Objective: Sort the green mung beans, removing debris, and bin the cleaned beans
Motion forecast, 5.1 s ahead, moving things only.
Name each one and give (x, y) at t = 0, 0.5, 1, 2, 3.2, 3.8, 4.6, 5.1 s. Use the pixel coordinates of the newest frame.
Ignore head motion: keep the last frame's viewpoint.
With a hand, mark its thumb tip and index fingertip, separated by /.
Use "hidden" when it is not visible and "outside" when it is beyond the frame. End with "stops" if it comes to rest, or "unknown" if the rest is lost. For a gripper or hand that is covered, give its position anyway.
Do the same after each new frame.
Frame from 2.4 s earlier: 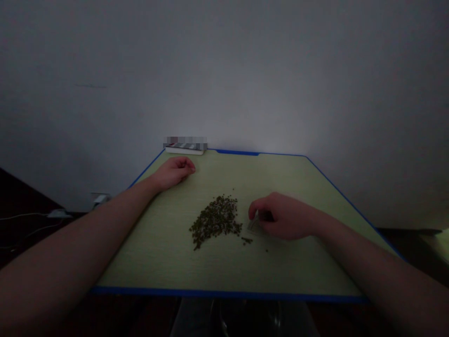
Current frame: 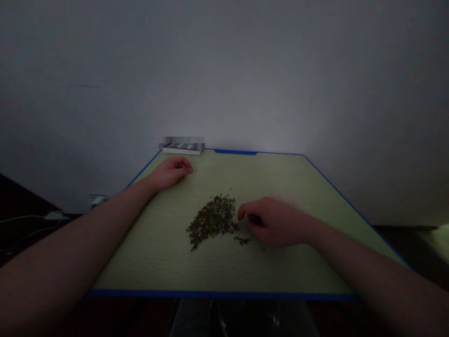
clear plastic scraper: (246, 226) (252, 221) (250, 214) (253, 218) (250, 221) (246, 220) (246, 223) (247, 226)
right hand: (255, 226)/(239, 225) (262, 221)/(248, 220) (259, 213)/(245, 211) (260, 216)/(245, 216) (259, 222)/(245, 220) (256, 220)/(242, 216) (256, 222)/(242, 221) (256, 226)/(242, 225)

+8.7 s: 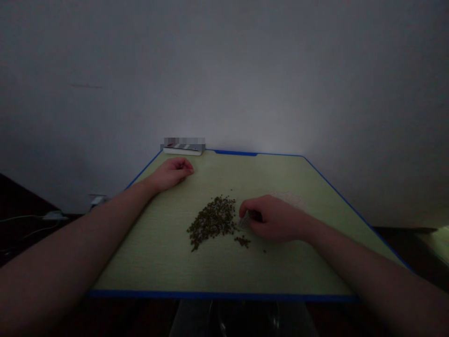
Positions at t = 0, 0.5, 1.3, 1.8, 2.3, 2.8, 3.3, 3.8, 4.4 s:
clear plastic scraper: (246, 223) (245, 227) (246, 227) (243, 223) (245, 219) (246, 216) (260, 202) (245, 209) (257, 194)
right hand: (254, 224)/(241, 221) (255, 226)/(240, 226) (255, 228)/(242, 228) (254, 226)/(240, 222) (254, 221)/(242, 217) (255, 218)/(244, 214) (264, 204)/(256, 200) (253, 210)/(243, 204) (262, 197)/(254, 191)

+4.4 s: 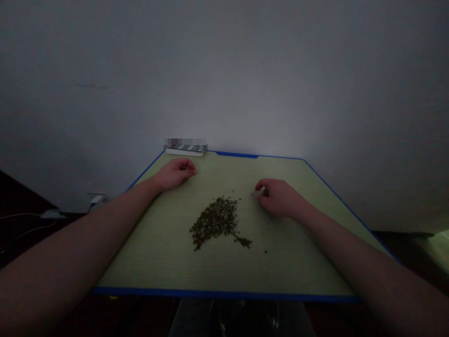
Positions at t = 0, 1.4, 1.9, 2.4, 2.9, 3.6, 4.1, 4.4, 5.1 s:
clear plastic scraper: (258, 196) (274, 184) (268, 199) (283, 188) (251, 193) (252, 202) (248, 213) (246, 216) (248, 218)
right hand: (263, 198)/(256, 193) (282, 186)/(271, 188) (278, 197)/(267, 203) (285, 185)/(279, 190) (263, 194)/(250, 188) (260, 202)/(246, 197) (259, 217)/(246, 211) stops

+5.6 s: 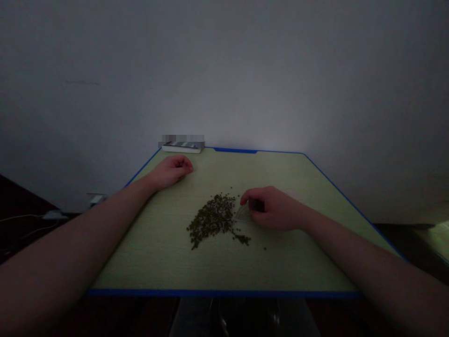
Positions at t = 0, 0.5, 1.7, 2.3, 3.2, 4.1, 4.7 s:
clear plastic scraper: (243, 213) (244, 214) (243, 218) (242, 220) (249, 214) (250, 206) (257, 200)
right hand: (256, 215)/(242, 210) (257, 216)/(242, 211) (256, 220)/(241, 216) (256, 221)/(241, 216) (261, 216)/(246, 210) (259, 211)/(248, 204) (262, 202)/(255, 195)

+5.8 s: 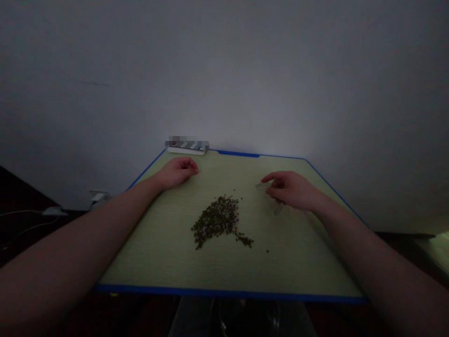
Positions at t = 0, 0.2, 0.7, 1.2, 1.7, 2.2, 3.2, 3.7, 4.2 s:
clear plastic scraper: (265, 189) (250, 187) (233, 177) (226, 189) (247, 201) (257, 208) (254, 217) (249, 211) (250, 215)
right hand: (269, 190)/(261, 185) (257, 186)/(245, 180) (238, 175)/(228, 174) (232, 184)/(220, 186) (257, 199)/(246, 195) (268, 206)/(255, 203) (261, 212)/(247, 210) (256, 205)/(242, 204) (259, 211)/(246, 209)

